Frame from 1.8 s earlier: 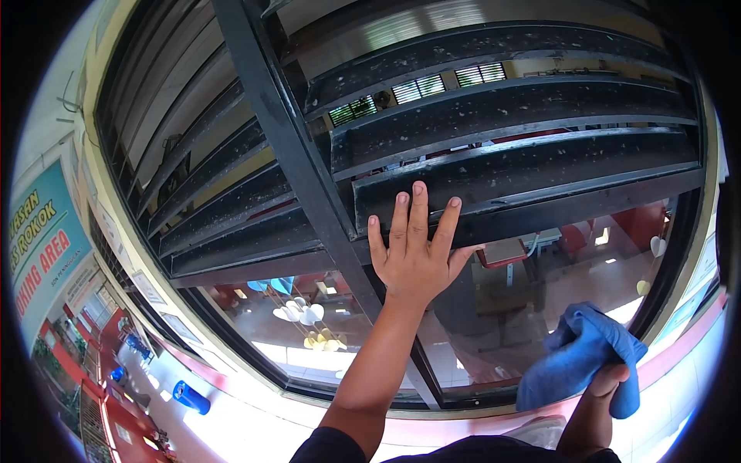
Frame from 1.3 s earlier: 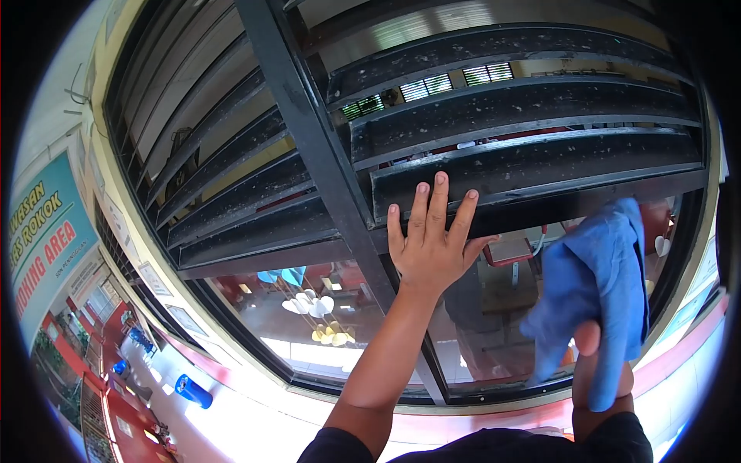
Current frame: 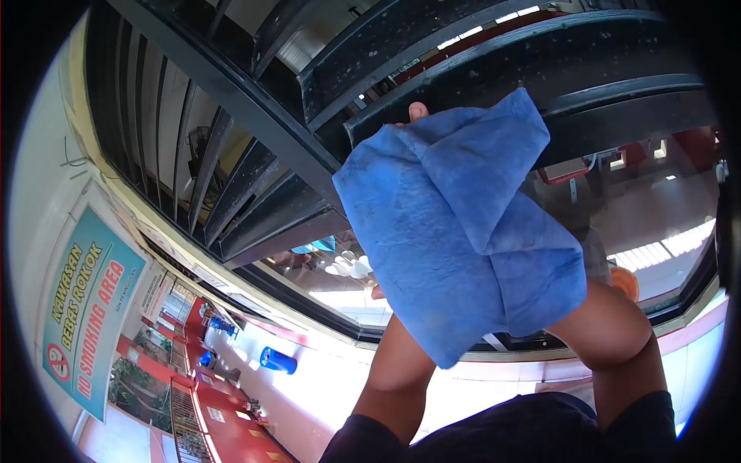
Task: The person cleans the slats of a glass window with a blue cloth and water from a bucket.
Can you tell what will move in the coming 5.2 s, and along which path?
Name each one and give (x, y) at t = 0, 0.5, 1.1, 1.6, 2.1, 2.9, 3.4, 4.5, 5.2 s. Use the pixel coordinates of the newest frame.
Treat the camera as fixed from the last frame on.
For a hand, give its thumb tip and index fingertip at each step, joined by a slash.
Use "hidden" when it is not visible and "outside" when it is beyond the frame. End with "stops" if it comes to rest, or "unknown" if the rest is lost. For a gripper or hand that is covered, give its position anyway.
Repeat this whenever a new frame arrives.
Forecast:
blue cleaning cloth: (457, 226) (346, 121) (336, 86) (368, 114) (376, 112) (301, 91) (302, 87) (279, 104) outside
left hand: (504, 193)/(468, 152) (502, 172)/(459, 133) (497, 170)/(454, 129) (502, 173)/(465, 129) (505, 176)/(467, 131) (513, 174)/(477, 145) (510, 177)/(477, 134) stops
right hand: (452, 206)/(422, 161) (287, 63)/(259, 83) (293, 73)/(306, 65) (290, 98)/(302, 85) (291, 102)/(306, 86) (214, 103)/(227, 62) (206, 126)/(212, 84) (231, 149)/(205, 96) outside

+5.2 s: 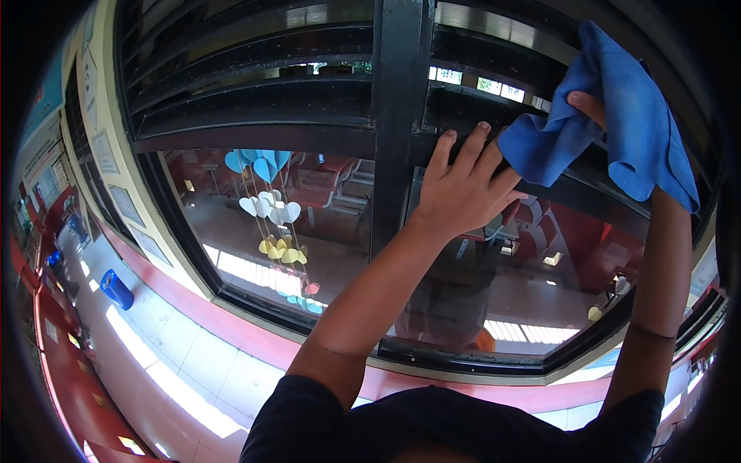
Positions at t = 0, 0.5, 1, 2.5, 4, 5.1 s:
blue cleaning cloth: (614, 116) (682, 183) (711, 176) (699, 187) hidden hidden
left hand: (514, 195)/(519, 159) (524, 195)/(523, 155) (528, 192)/(515, 150) (553, 197)/(526, 149) (480, 190)/(471, 143) (497, 191)/(484, 145)
right hand: (579, 94)/(592, 38) (674, 144)/(685, 126) (681, 147)/(686, 138) (700, 146)/(697, 143) unknown

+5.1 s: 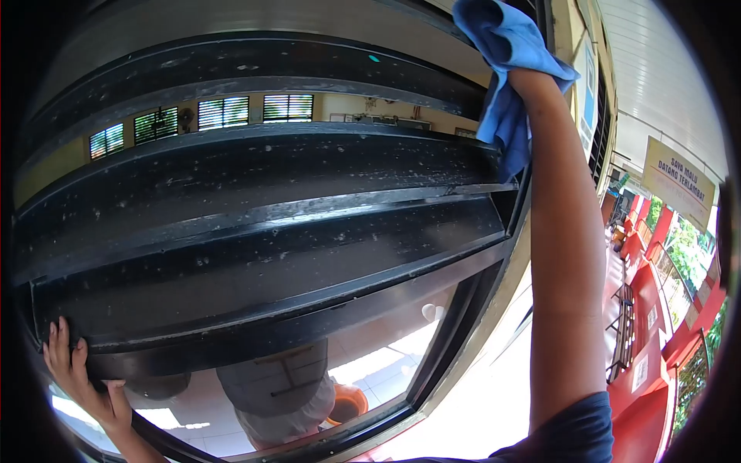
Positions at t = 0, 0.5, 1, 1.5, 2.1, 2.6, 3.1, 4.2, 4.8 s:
blue cleaning cloth: (507, 58) (515, 57) (514, 79) outside hidden hidden hidden hidden hidden
left hand: (110, 375)/(75, 332) (110, 377)/(73, 331) (114, 374)/(77, 334) (114, 379)/(91, 341) (119, 382)/(83, 344) (117, 367)/(93, 340) (116, 370)/(90, 339) (119, 371)/(87, 344) (126, 374)/(86, 344)
right hand: (463, 25)/(474, 16) (461, 28)/(463, 20) (498, 58)/(499, 33) outside unknown

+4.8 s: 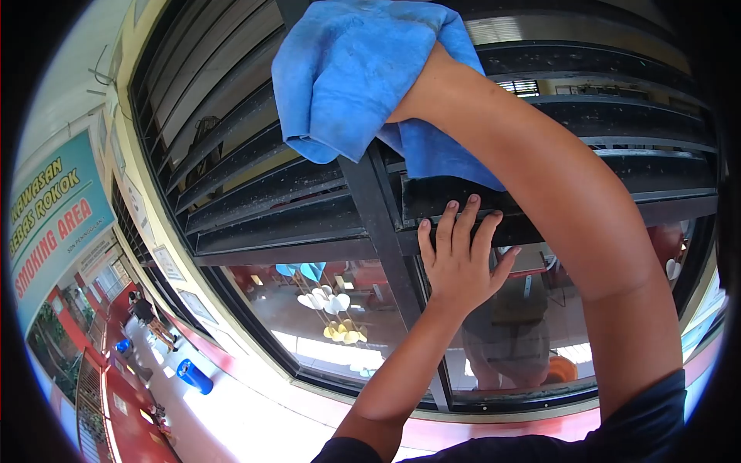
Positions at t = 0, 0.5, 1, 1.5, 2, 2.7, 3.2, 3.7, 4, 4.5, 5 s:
blue cleaning cloth: (365, 79) (364, 100) (323, 81) (415, 240) (457, 322) (549, 235) (556, 174) (465, 174) (570, 180) (652, 182) hidden
left hand: (509, 247)/(492, 216) (511, 247)/(494, 214) (506, 244)/(495, 216) (510, 265)/(493, 227) (460, 307)/(459, 288) (462, 296)/(453, 276) (479, 278)/(446, 237) (474, 287)/(461, 265) (468, 277)/(461, 256) (524, 266)/(512, 237) (556, 248)/(519, 194)
right hand: (344, 85)/(337, 64) (345, 107)/(343, 87) (294, 73)/(294, 53) (385, 245)/(378, 216) (433, 329)/(423, 305) (502, 211)/(488, 183) (512, 142)/(491, 119) (395, 171)/(364, 151) (535, 159)/(503, 137) (636, 187)/(627, 173) (694, 145)/(693, 129)

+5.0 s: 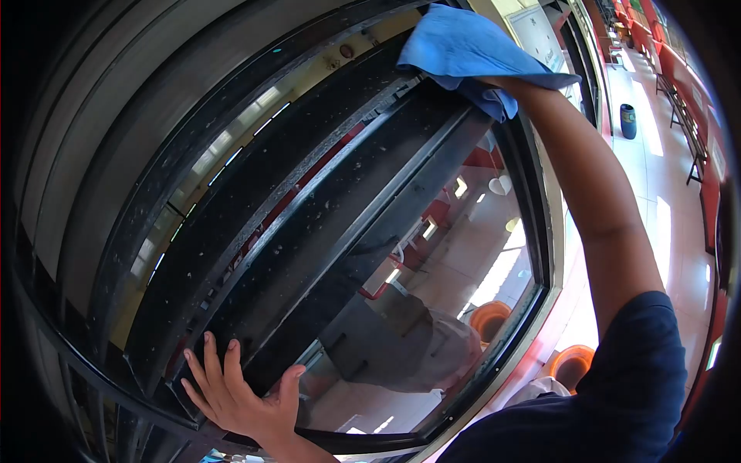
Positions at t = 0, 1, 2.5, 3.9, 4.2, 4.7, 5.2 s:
blue cleaning cloth: (475, 56) (480, 58) (414, 117) (200, 327) (194, 351) (191, 388) (196, 392)
left hand: (304, 362)/(231, 346) (305, 341)/(219, 334) (292, 350)/(232, 342) (290, 364)/(255, 347) (283, 368)/(252, 349) (282, 378)/(251, 363) (277, 385)/(245, 371)
right hand: (419, 66)/(406, 49) (475, 50)/(463, 27) (418, 50)/(406, 35) (170, 326)/(145, 269) (179, 353)/(147, 303) (206, 399)/(165, 354) (235, 422)/(189, 381)

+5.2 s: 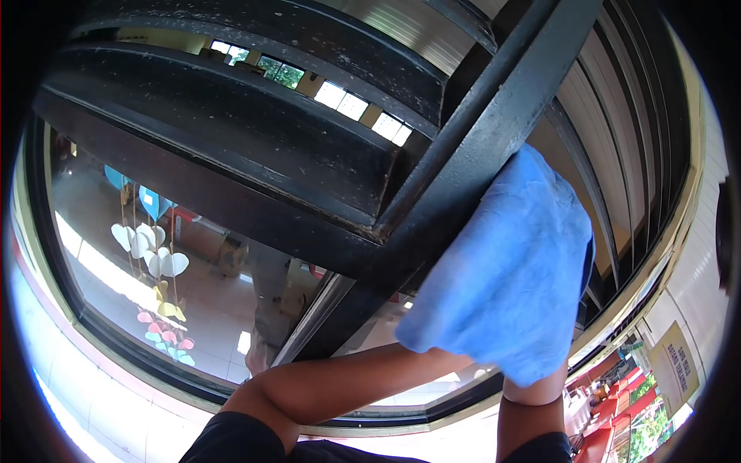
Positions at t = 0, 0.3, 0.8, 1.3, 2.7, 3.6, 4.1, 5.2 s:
blue cleaning cloth: (509, 266) (515, 270) (599, 320) (605, 321) hidden (584, 343) (587, 354) (589, 359)
left hand: (497, 325)/(506, 296) (496, 325)/(507, 300) (508, 320)/(524, 293) (505, 319)/(516, 282) unknown
right hand: (471, 315)/(512, 252) (481, 355)/(518, 273) (591, 305)/(598, 282) (599, 300)/(597, 303) unknown

